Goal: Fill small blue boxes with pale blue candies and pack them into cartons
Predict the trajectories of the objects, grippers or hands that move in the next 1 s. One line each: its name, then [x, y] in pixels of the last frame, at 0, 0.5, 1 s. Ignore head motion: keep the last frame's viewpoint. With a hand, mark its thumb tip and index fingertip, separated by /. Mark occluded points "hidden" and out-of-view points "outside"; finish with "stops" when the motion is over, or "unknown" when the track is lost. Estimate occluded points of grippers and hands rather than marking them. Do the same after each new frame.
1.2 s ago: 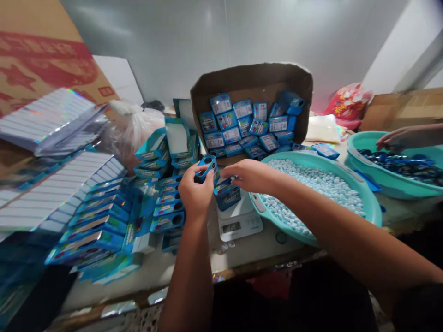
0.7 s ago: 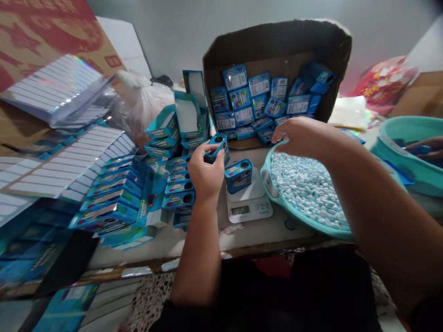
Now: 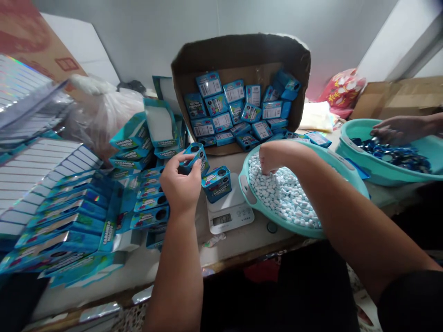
right hand: [269, 172]/[269, 174] [259, 159]/[253, 163] [227, 170]/[225, 174]

